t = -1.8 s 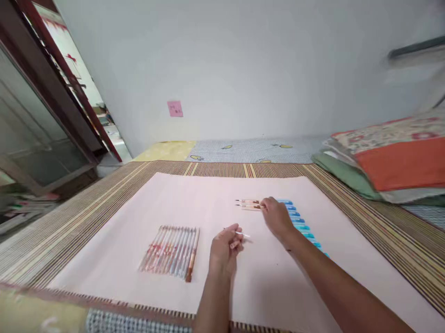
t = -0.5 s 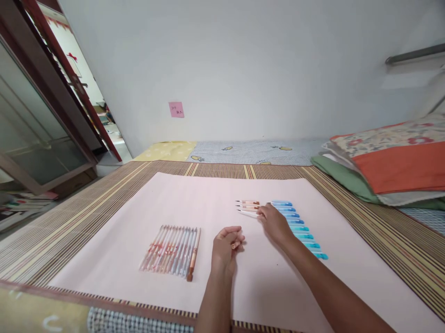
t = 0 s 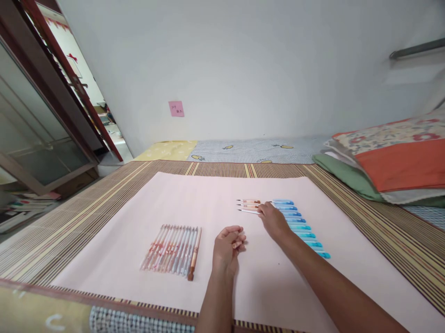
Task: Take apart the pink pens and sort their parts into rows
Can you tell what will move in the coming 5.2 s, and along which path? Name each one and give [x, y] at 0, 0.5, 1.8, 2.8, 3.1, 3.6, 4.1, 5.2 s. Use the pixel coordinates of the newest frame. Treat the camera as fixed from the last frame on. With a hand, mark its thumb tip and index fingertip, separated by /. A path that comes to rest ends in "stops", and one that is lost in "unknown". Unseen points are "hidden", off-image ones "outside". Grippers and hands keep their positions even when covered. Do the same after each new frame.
pink pen upper barrel with brown end: [237, 243] [237, 244] [238, 244] [238, 244] [238, 244] [237, 242] [243, 237] [252, 218]
left hand: [241, 232]/[238, 229] [241, 232]/[239, 229] [241, 232]/[239, 229] [241, 231]/[239, 229] [240, 231]/[238, 229] [238, 229]/[237, 227] [227, 223]/[235, 227] [234, 226]/[237, 227]
right hand: [262, 214]/[258, 215] [265, 214]/[260, 215] [258, 221]/[257, 220] [259, 223]/[259, 218] [258, 222]/[259, 219] [258, 223]/[256, 218] [245, 239]/[239, 239] [258, 216]/[255, 220]

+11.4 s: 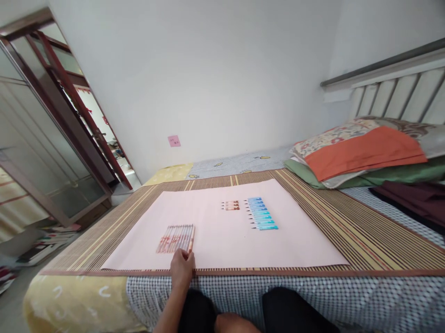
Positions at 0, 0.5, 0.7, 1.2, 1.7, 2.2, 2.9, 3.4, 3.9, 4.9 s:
pink pen with brown top: [191, 245] [198, 251] [206, 250] [212, 235] [221, 219] [225, 228] [229, 216] [231, 217] [232, 215] [235, 214]
left hand: [190, 252]/[188, 257] [197, 262]/[196, 261] [205, 257]/[203, 260] [219, 243]/[215, 243] [232, 227]/[231, 226] [211, 222]/[209, 222] [217, 223]/[215, 221] [221, 225]/[220, 223] [217, 219]/[222, 231] [217, 218]/[222, 230]
right hand: [212, 330]/[213, 317] [210, 325]/[211, 312] [214, 331]/[214, 326] [219, 292]/[219, 294] [220, 221]/[220, 225] [223, 230]/[223, 235] [227, 214]/[227, 220] [227, 215]/[227, 221] [227, 216]/[227, 220] [230, 214]/[232, 221]

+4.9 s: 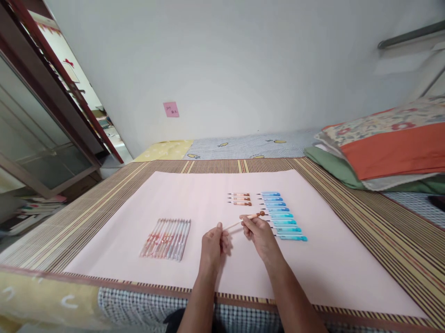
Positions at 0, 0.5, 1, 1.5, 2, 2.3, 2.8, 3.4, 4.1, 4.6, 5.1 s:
pink pen with brown top: [250, 217] [252, 217] [225, 232] [222, 246] [228, 251] [228, 250] [230, 251] [229, 252] [224, 245] stops
white pen refill: hidden [226, 214] [225, 214] [227, 214] [239, 219] [241, 218] [241, 214] [228, 237] [220, 234] stops
translucent pink pen lower barrel: hidden hidden hidden hidden [226, 227] [223, 227] [230, 227] [234, 225] [242, 211] [242, 207] [241, 206]
left hand: [223, 220]/[228, 235] [218, 219]/[222, 229] [217, 217]/[227, 221] [215, 217]/[223, 226] [224, 219]/[229, 229] [227, 222]/[226, 229] [228, 222]/[231, 228] [228, 222]/[230, 234] [221, 221]/[223, 220] stops
right hand: [242, 215]/[242, 222] [247, 213]/[243, 216] [222, 224]/[218, 234] [219, 233]/[219, 248] [243, 212]/[242, 213] [250, 209]/[250, 213] [251, 211]/[251, 215] [238, 221]/[238, 219] [253, 210]/[249, 212] [251, 208]/[249, 209] [250, 205]/[249, 208]

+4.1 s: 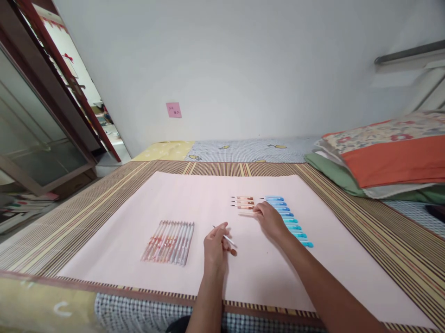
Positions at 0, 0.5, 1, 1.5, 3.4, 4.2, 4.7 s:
left hand: [228, 225]/[228, 224] [227, 227]/[229, 224] [227, 226]/[230, 225] [227, 227]/[231, 226] [230, 232]/[231, 226] stops

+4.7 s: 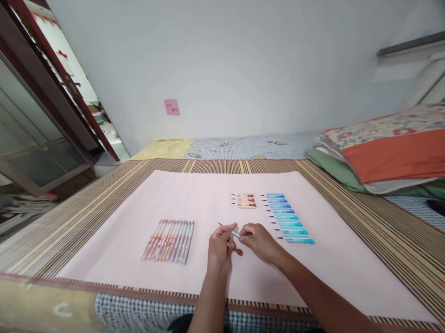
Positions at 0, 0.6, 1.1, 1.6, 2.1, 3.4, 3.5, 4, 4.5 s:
white pen refill: [232, 232] [246, 210] stops
left hand: [233, 231]/[235, 226] [232, 234]/[233, 227] [232, 233]/[232, 228] [232, 232]/[232, 227] [232, 232]/[232, 228] [232, 231]/[232, 228] [233, 231]/[233, 228] [233, 232]/[233, 228] [213, 219]/[229, 223]
right hand: [242, 238]/[242, 241] [257, 211]/[254, 212] [258, 208]/[256, 210] [255, 211]/[256, 212] [243, 220]/[245, 220] [255, 218]/[256, 219] [255, 218]/[256, 219] [255, 218]/[255, 219] [237, 248]/[236, 248]

